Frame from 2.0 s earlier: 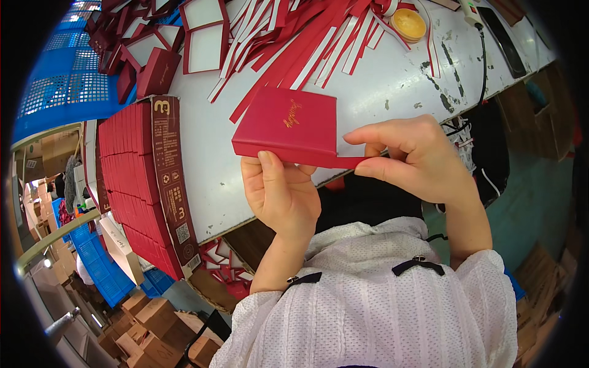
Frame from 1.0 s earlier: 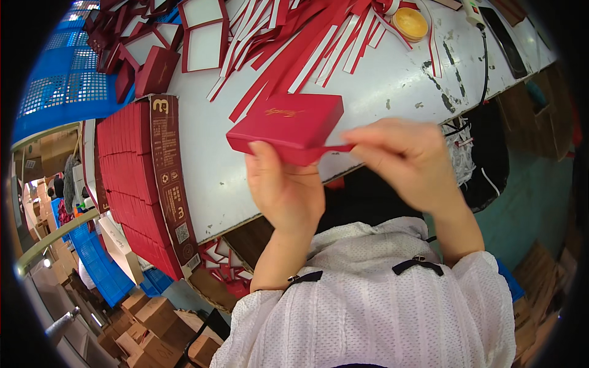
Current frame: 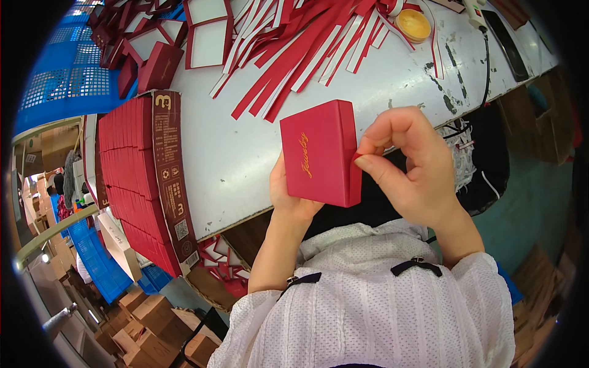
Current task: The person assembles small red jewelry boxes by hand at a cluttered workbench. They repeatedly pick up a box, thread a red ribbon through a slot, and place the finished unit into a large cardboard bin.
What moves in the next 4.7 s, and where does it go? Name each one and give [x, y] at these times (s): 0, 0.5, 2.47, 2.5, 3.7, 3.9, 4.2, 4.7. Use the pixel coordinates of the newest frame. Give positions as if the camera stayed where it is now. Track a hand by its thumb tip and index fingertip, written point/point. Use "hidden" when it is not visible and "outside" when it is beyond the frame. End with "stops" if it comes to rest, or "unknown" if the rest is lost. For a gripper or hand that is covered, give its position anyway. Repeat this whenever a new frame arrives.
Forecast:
red ribbon strip: [355, 179] [360, 153] hidden hidden hidden hidden hidden hidden
red ribbon strip: hidden hidden [347, 105] [353, 103] [253, 211] [310, 195] [425, 175] [449, 200]
left hand: [291, 142]/[316, 127] [266, 147]/[306, 125] [267, 172]/[271, 175] [281, 166]/[285, 171] [165, 217]/[163, 203] [254, 216]/[276, 205] [308, 118]/[301, 98] [190, 65]/[193, 67]
right hand: [365, 160]/[372, 134] [352, 164]/[358, 115] [317, 163]/[302, 151] [323, 167]/[308, 154] [481, 156]/[484, 147] [449, 149]/[446, 137] [416, 184]/[409, 165] [370, 189]/[355, 203]

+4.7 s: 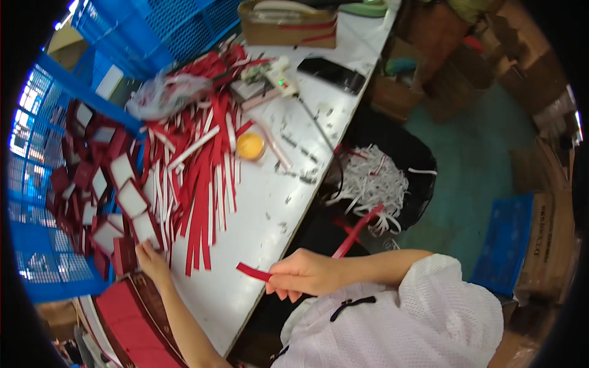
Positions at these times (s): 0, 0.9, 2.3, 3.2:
red ribbon strip: [342, 248] [314, 179] hidden [321, 17]
blue plastic crate: [55, 179] [55, 179] [65, 229] [39, 168]
blue plastic crate: [152, 32] [152, 32] [152, 32] outside
left hand: [144, 242]/[147, 242] [162, 267]/[150, 264] [68, 321]/[67, 323] unknown
right hand: [273, 282]/[276, 294] [306, 149]/[294, 172] [43, 117]/[50, 112] outside

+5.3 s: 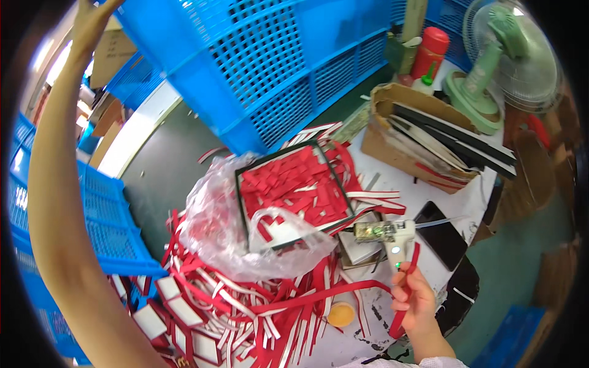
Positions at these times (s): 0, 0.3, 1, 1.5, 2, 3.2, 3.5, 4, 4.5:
red ribbon strip: [400, 308] [399, 316] [417, 345] [413, 365] [418, 357] outside outside outside outside
blue plastic crate: [258, 64] [268, 37] [246, 46] [231, 68] [206, 66] [251, 180] stops
red ribbon strip: [294, 301] [303, 294] [303, 298] [305, 302] [311, 303] [327, 344] [330, 353] outside outside
right hand: [410, 276]/[405, 265] [407, 288]/[402, 275] [437, 311]/[435, 300] [439, 336]/[437, 324] [442, 324]/[441, 314] outside unknown

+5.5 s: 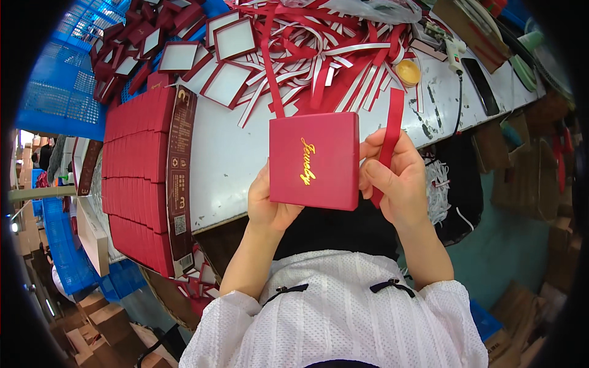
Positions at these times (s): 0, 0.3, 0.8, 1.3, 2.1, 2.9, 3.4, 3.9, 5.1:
red ribbon strip: [388, 147] [395, 144] [334, 186] [338, 194] [349, 181] [350, 175] [338, 182] [334, 192] [329, 193]
red jewelry box with gold lettering: [314, 161] [323, 176] [316, 156] [318, 161] [310, 162] [321, 148] [335, 163] [298, 167] [309, 175]
left hand: [272, 163]/[296, 146] [299, 202]/[298, 155] [293, 165]/[310, 144] [304, 182]/[309, 155] [255, 170]/[274, 152] [267, 158]/[291, 139] [266, 165]/[304, 147] [251, 165]/[285, 151] [288, 175]/[286, 176]
right hand: [367, 165]/[372, 140] [378, 155]/[384, 137] [349, 195]/[366, 209] [353, 206]/[370, 219] [387, 175]/[379, 155] [390, 177]/[386, 164] [378, 181]/[372, 165] [363, 190]/[363, 172] [367, 201]/[377, 198]

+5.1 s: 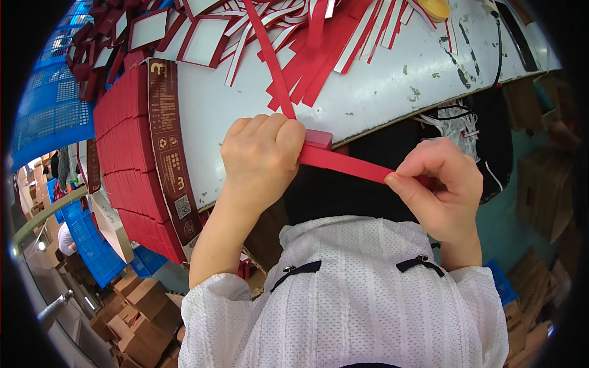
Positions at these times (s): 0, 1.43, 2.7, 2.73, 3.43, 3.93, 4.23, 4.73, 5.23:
red ribbon strip: [342, 164] [293, 185] [304, 200] [304, 200] [301, 194] [304, 169] [298, 174] hidden hidden
red jewelry box with gold lettering: [313, 142] [280, 177] [298, 154] [299, 154] [298, 160] [297, 156] [297, 153] [274, 216] [126, 225]
left hand: [289, 139]/[285, 143] [267, 171]/[253, 170] [283, 160]/[269, 150] [285, 161]/[272, 151] [299, 161]/[274, 159] [294, 156]/[268, 154] [306, 161]/[273, 154] [277, 230]/[271, 220] [120, 241]/[122, 234]
right hand: [394, 176]/[408, 174] [334, 150]/[341, 139] [328, 219]/[340, 149] [329, 211]/[344, 153] [315, 170]/[335, 142] [285, 201]/[327, 125] [292, 168]/[286, 142] [289, 222]/[270, 205] [299, 174]/[289, 166]

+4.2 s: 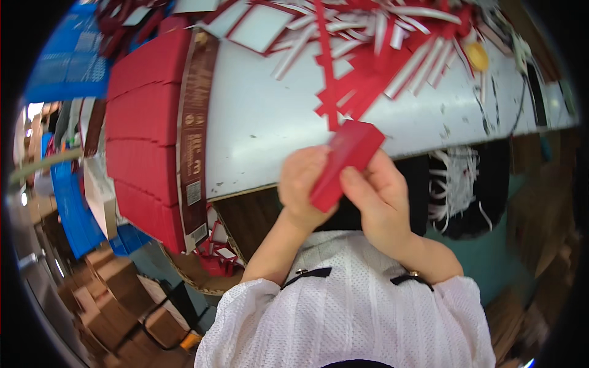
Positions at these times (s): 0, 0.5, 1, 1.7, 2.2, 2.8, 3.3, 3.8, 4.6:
red jewelry box with gold lettering: [346, 164] [308, 221] [116, 195] hidden hidden hidden hidden hidden hidden
red ribbon strip: [326, 55] [326, 55] [326, 55] [327, 45] [352, 113] [378, 20] [330, 115] [446, 127] [363, 171]
white backing strip: hidden hidden hidden hidden hidden [381, 9] [327, 114] [444, 125] [455, 175]
left hand: [344, 173]/[322, 159] [304, 234]/[299, 224] [106, 211]/[109, 205] [106, 179]/[103, 173] [311, 137]/[307, 126] [363, 174]/[361, 161] [301, 116]/[313, 111] [363, 164]/[372, 170] [292, 169]/[303, 165]
right hand: [345, 177]/[341, 150] [324, 229]/[312, 209] [343, 184]/[336, 174] [355, 85]/[344, 74] [351, 74]/[337, 67] [366, 70]/[353, 65] [353, 115]/[354, 109] [382, 178]/[380, 165] [489, 184]/[487, 178]

